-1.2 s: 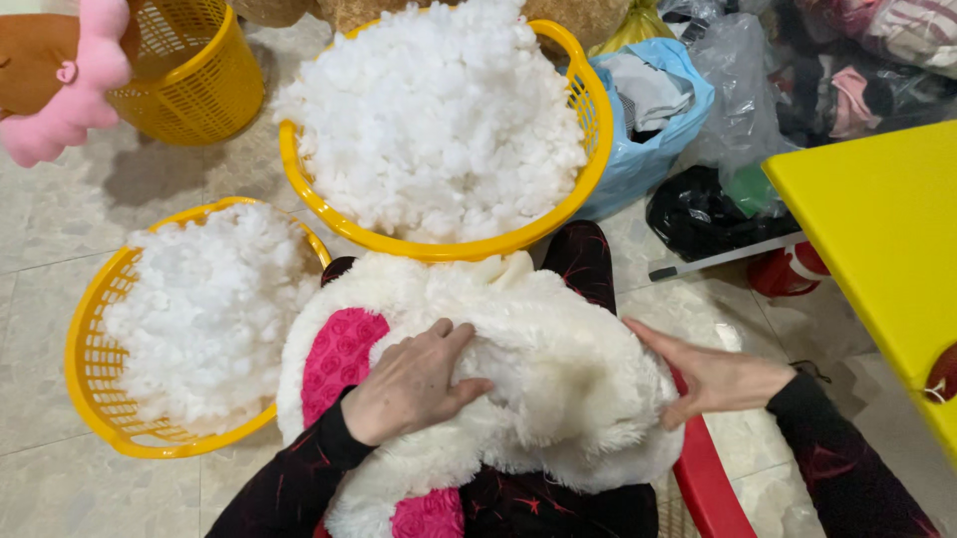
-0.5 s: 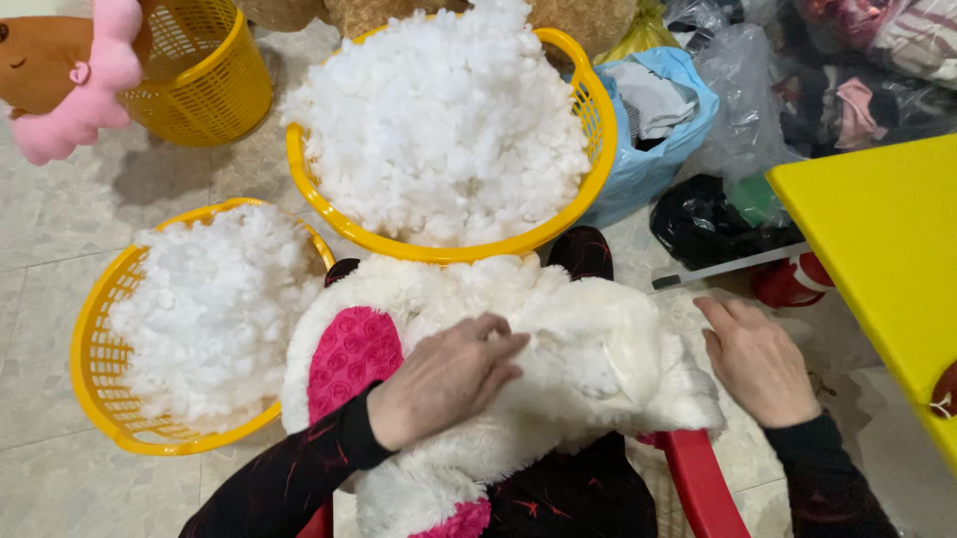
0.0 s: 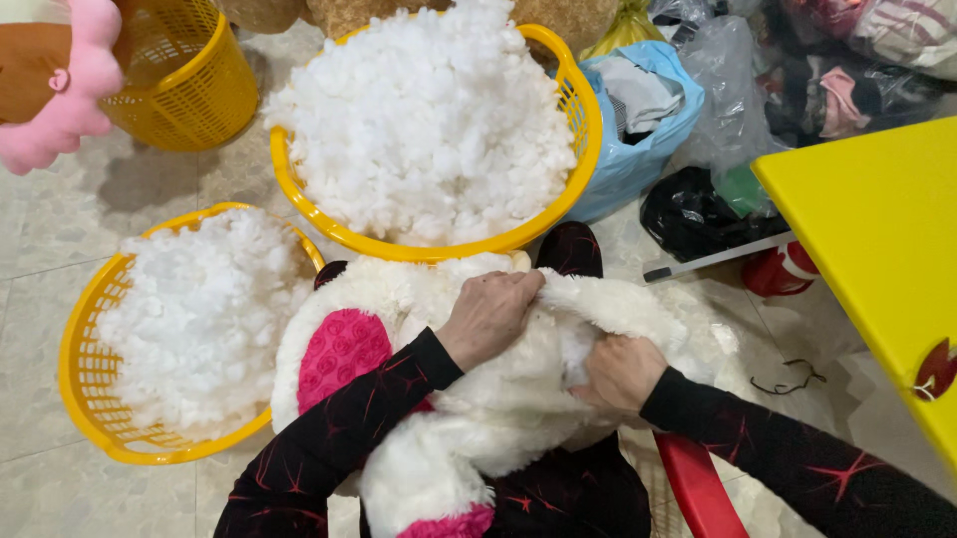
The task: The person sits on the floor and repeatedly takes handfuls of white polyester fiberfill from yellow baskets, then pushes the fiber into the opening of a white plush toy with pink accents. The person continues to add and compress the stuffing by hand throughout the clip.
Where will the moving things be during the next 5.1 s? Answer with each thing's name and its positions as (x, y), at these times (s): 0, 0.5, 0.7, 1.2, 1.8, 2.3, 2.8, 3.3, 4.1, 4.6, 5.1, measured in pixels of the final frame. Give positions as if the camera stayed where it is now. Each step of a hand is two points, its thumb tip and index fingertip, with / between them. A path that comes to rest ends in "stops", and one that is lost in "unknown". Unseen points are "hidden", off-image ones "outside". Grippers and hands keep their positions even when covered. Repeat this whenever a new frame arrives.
white plush toy with pink accents: (486, 381) (486, 384) (486, 379) (474, 387) (483, 371) (466, 369) (464, 373) (464, 373) (477, 372) stops
handful of white fiberfill: hidden hidden hidden hidden hidden hidden (506, 166) (545, 290) (587, 332) (538, 350) hidden
left hand: (534, 299)/(531, 293) (533, 295)/(530, 290) (542, 300)/(536, 277) (474, 339)/(468, 337) (461, 408)/(481, 348) (490, 327)/(490, 287) (458, 339)/(458, 294) (539, 294)/(536, 254) (532, 361)/(549, 344) (536, 421)/(539, 385) (530, 445)/(509, 423)
right hand: (579, 395)/(621, 378) (570, 414)/(632, 395) (595, 414)/(639, 398) (509, 410)/(525, 410) (579, 327)/(569, 276) (512, 210)/(515, 190) (520, 166)/(514, 159) (575, 280)/(564, 266) (627, 322)/(635, 314) (554, 409)/(548, 397) (544, 271)/(530, 251)

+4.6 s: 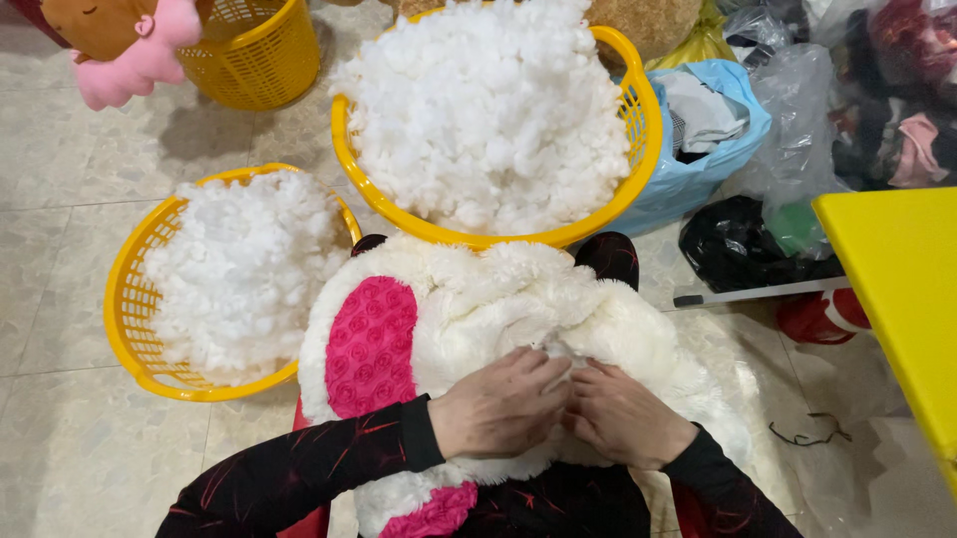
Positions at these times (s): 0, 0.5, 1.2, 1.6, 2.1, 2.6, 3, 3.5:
white plush toy with pink accents: (496, 366) (501, 365) (474, 359) (492, 370) (501, 376) (490, 360) (442, 314) (442, 314)
handful of white fiberfill: hidden hidden (490, 212) (551, 184) (569, 357) (559, 372) hidden hidden
handful of white fiberfill: hidden hidden hidden hidden hidden hidden (499, 177) (543, 218)
left hand: (550, 428)/(559, 393) (539, 451)/(521, 425) (536, 414)/(539, 391) (519, 224)/(501, 173) (550, 353)/(557, 351) (511, 381)/(509, 382) (509, 334)/(520, 314) (494, 262)/(475, 204)
right hand: (568, 419)/(563, 407) (581, 281)/(570, 259) (498, 223)/(494, 216) (571, 167)/(571, 162) (583, 379)/(578, 359) (600, 328)/(578, 307) (496, 171)/(509, 155) (574, 234)/(574, 232)

